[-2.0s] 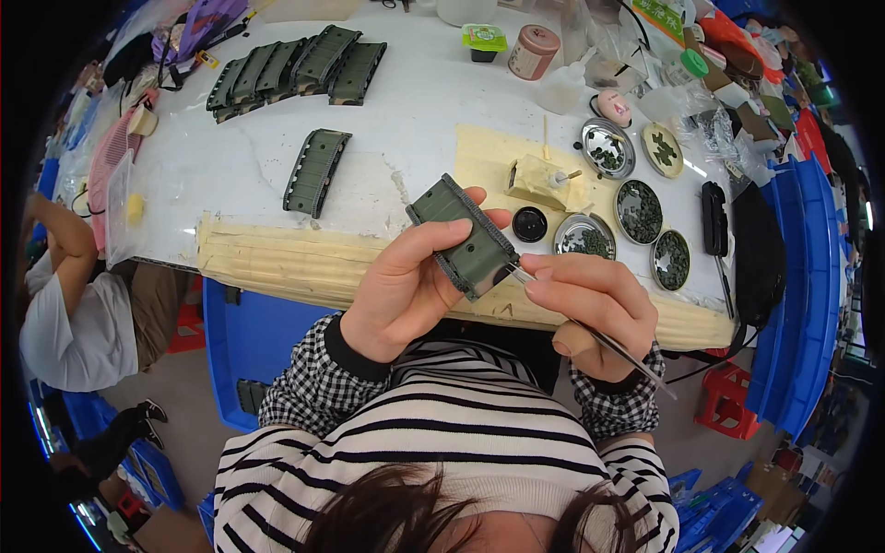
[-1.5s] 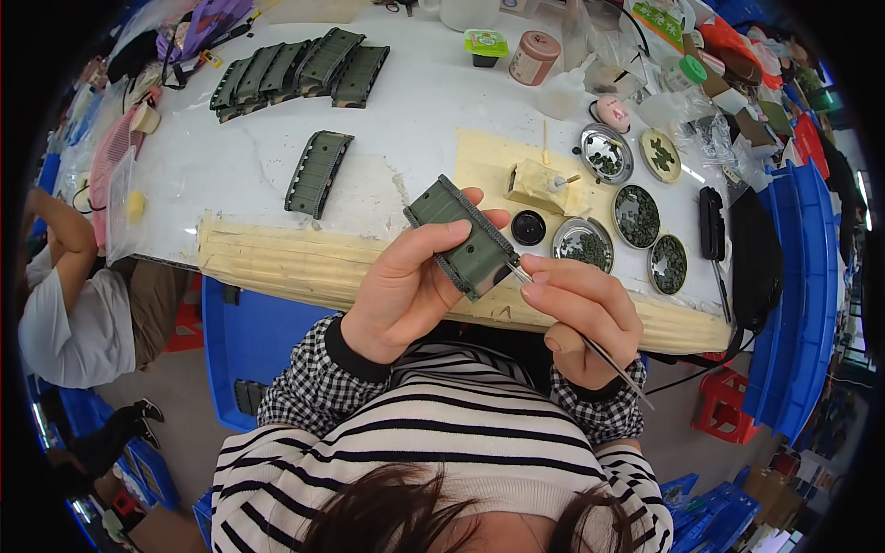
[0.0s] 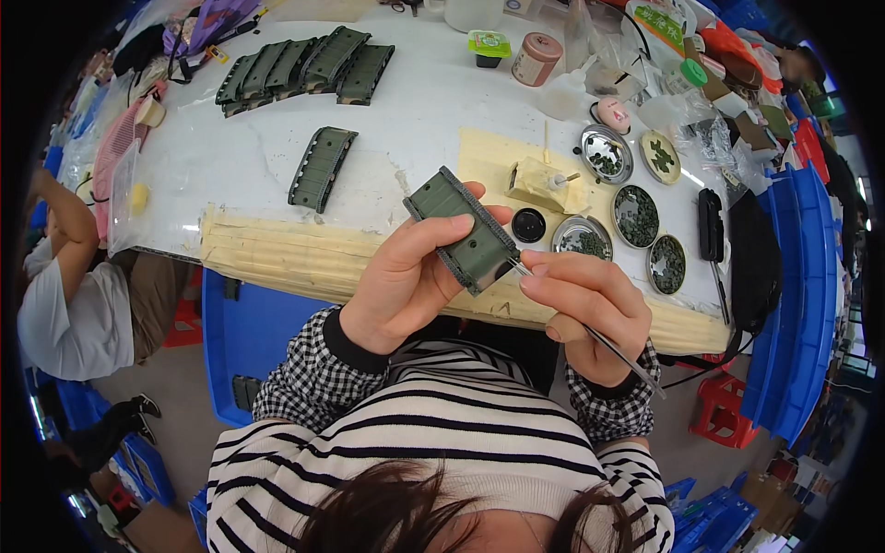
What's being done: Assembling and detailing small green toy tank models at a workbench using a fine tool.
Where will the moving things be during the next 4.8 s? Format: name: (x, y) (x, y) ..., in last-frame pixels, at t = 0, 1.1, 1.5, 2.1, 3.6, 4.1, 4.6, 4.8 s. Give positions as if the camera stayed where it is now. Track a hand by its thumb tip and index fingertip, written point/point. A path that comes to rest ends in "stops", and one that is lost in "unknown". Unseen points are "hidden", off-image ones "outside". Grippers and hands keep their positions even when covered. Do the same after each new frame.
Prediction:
green camouflage toy tank part: (462, 231) (460, 212) (453, 147) (464, 160) (479, 187) (443, 204) (466, 227) (474, 235)
metal tweezers: (588, 329) (643, 320) (626, 350) (610, 345) (652, 343) (638, 272) (620, 257) (623, 258)
left hand: (456, 217)/(479, 188) (438, 189)/(467, 161) (368, 118)/(465, 133) (378, 125)/(475, 149) (407, 146)/(488, 173) (452, 208)/(450, 156) (474, 243)/(465, 173) (477, 240)/(486, 208)
right hand: (531, 321)/(527, 280) (639, 344)/(601, 275) (553, 357)/(573, 285) (533, 346)/(547, 259) (574, 336)/(595, 254) (612, 255)/(606, 250) (587, 244)/(589, 240) (591, 244)/(592, 238)

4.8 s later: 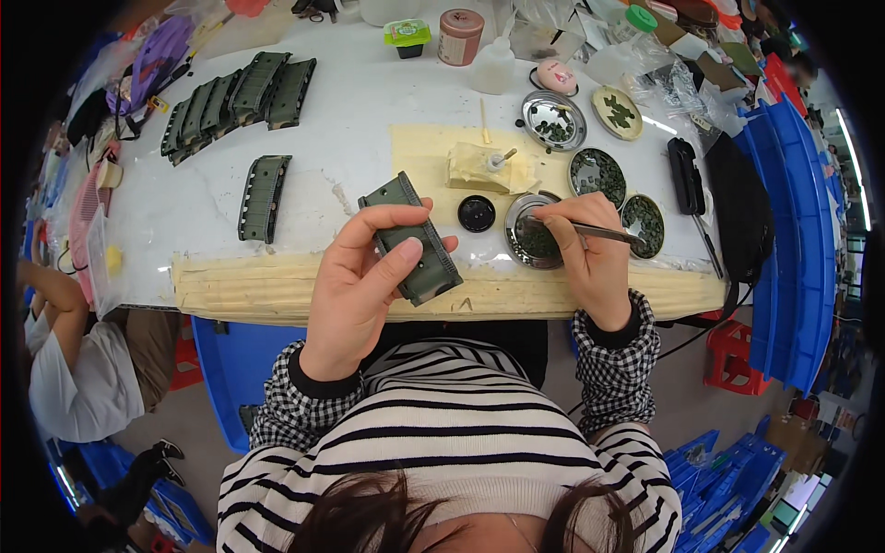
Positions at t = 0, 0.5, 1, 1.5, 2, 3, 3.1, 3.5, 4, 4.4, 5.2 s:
green camouflage toy tank part: (411, 239) (449, 249) (438, 243) (427, 237) (389, 215) (395, 216) (395, 216) (392, 215) (393, 216) (396, 215) (400, 202)
metal tweezers: (586, 229) (551, 295) (562, 258) (560, 259) (544, 233) (531, 291) (529, 292) (527, 295) (522, 307) (520, 329) (571, 318)
left hand: (413, 245)/(419, 207) (441, 238)/(461, 251) (435, 240)/(454, 253) (437, 249)/(450, 248) (368, 220)/(353, 162) (382, 215)/(357, 174) (382, 215)/(357, 174) (386, 216)/(354, 173) (383, 216)/(357, 172) (385, 219)/(358, 169) (326, 188)/(373, 170)
right hand: (547, 221)/(549, 214) (478, 295)/(480, 252) (516, 250)/(489, 237) (504, 252)/(484, 241) (498, 221)/(497, 216) (473, 275)/(457, 258) (472, 276)/(456, 259) (465, 281)/(455, 261) (456, 292)/(450, 265) (456, 306)/(451, 270) (580, 342)/(518, 269)

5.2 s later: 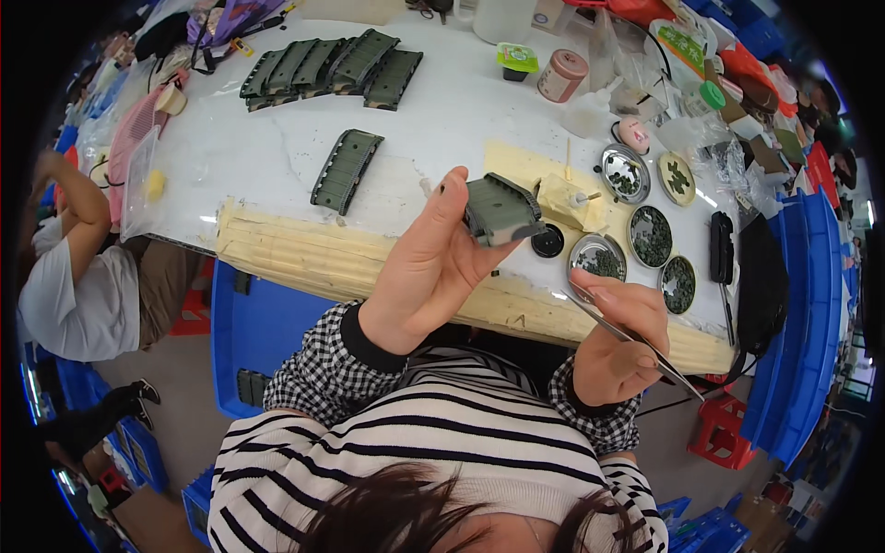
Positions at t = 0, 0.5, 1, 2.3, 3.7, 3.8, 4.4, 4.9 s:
green camouflage toy tank part: (499, 210) (506, 188) (504, 188) (511, 216) (519, 203) (520, 203) (513, 202) (510, 199)
metal tweezers: (635, 343) (621, 349) (610, 352) (619, 338) (622, 325) (621, 326) (592, 349) (592, 345)
left hand: (437, 177)/(478, 174) (453, 143)/(508, 178) (457, 146)/(511, 178) (455, 187)/(481, 162) (465, 161)/(524, 181) (468, 160)/(524, 182) (482, 186)/(480, 151) (482, 192)/(477, 146)
right hand: (641, 362)/(596, 295) (611, 359)/(584, 296) (592, 360)/(570, 294) (576, 312)/(581, 270) (571, 309)/(583, 259) (564, 315)/(581, 261) (525, 340)/(549, 278) (529, 337)/(551, 277)

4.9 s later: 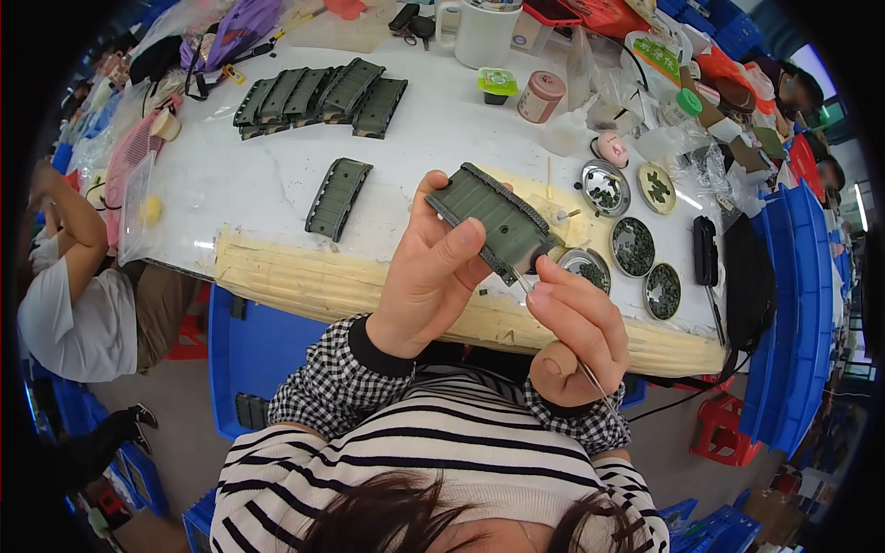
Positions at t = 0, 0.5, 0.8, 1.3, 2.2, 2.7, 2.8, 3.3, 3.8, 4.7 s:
green camouflage toy tank part: (491, 223) (483, 218) (485, 220) (485, 218) (505, 231) (508, 226) (508, 218) stops
metal tweezers: (574, 354) (569, 351) (568, 352) (590, 342) (591, 307) (612, 330) (600, 333) (596, 339) (589, 337) (586, 343)
left hand: (464, 218)/(459, 174) (462, 221)/(447, 172) (468, 225)/(447, 175) (437, 198)/(458, 186) (440, 195)/(487, 203) (460, 204)/(478, 177) (463, 190)/(478, 166) (484, 192)/(496, 169) (477, 194)/(489, 170) (478, 195)/(485, 173)
right hand: (514, 350)/(531, 294) (515, 333)/(523, 290) (523, 335)/(527, 291) (545, 353)/(553, 293) (526, 303)/(574, 281) (563, 365)/(612, 295) (553, 353)/(603, 282) (546, 333)/(570, 295) (540, 328)/(560, 293) (537, 330)/(556, 292)

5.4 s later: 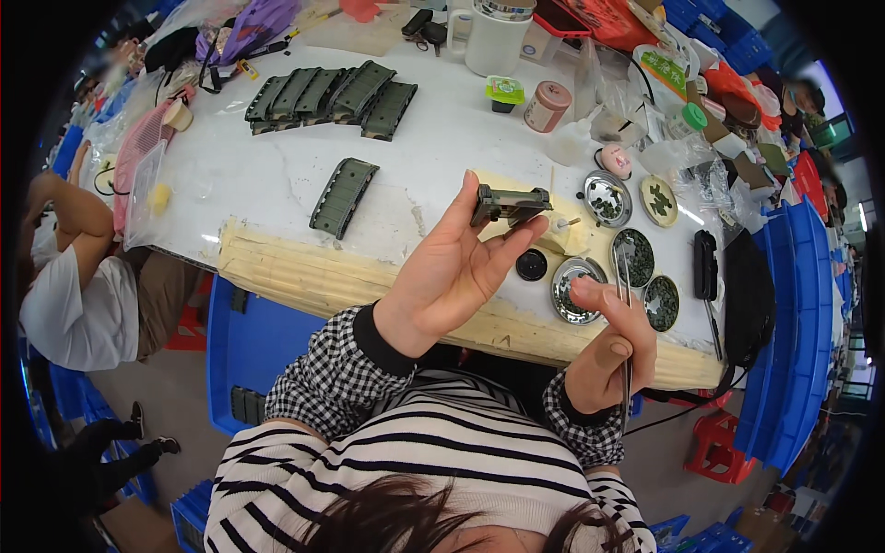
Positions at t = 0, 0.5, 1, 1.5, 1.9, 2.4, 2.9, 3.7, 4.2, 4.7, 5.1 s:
green camouflage toy tank part: (512, 206) (526, 243) (534, 374) (510, 310) (500, 299) (489, 281) (502, 276) (504, 284) stops
metal tweezers: (626, 339) (608, 314) (588, 350) (647, 262) (642, 253) (671, 255) (545, 352) (600, 327) (570, 337) (587, 334) (569, 356)
left hand: (459, 176)/(514, 191) (469, 199)/(509, 213) (514, 380)/(550, 341) (512, 320)/(529, 275) (507, 304)/(515, 253) (496, 291)/(515, 280) (510, 275)/(515, 290) (509, 290)/(513, 227) (507, 308)/(514, 228) (506, 300)/(508, 224) (506, 300)/(507, 223)
right hand: (613, 347)/(602, 291) (520, 320)/(588, 301) (526, 409)/(583, 352) (638, 260)/(646, 256) (630, 254)/(637, 253) (654, 249)/(661, 242) (539, 307)/(527, 262) (565, 275)/(576, 256) (562, 283)/(564, 257) (555, 288)/(559, 257) (557, 303)/(568, 261)

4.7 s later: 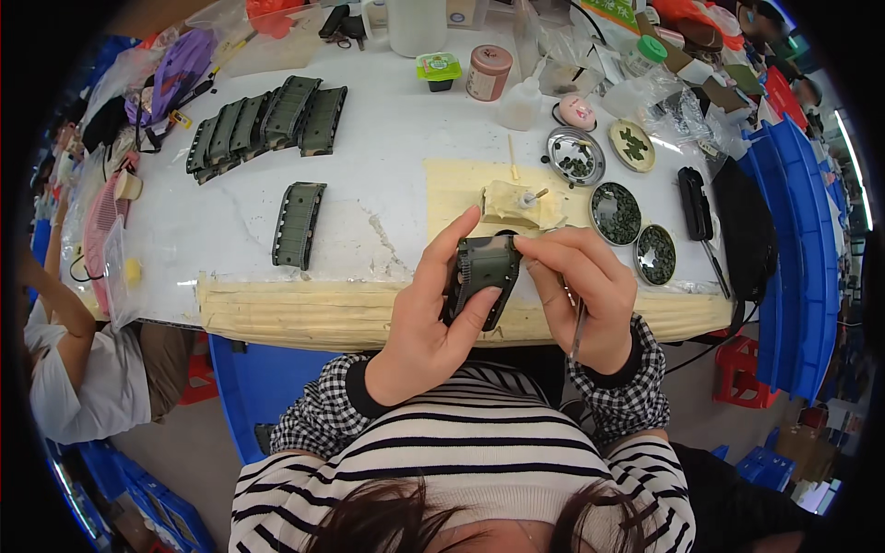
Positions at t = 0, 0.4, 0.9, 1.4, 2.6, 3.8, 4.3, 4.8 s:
green camouflage toy tank part: (481, 282) (480, 283) (483, 297) (478, 297) (467, 291) (483, 294) (501, 290) (460, 275)
metal tweezers: (577, 315) (562, 343) (671, 258) (666, 253) (542, 336) (554, 334) (553, 327) (609, 220)
left hand: (484, 295)/(466, 214) (482, 296)/(464, 215) (492, 301)/(477, 223) (487, 301)/(466, 221) (477, 302)/(438, 209) (492, 314)/(476, 221) (506, 314)/(492, 224) (464, 262)/(467, 212)
right hand: (533, 271)/(528, 239) (539, 287)/(538, 243) (656, 254)/(661, 248) (655, 255)/(659, 249) (502, 275)/(507, 263) (504, 280)/(497, 263) (512, 277)/(507, 258) (576, 198)/(576, 180)

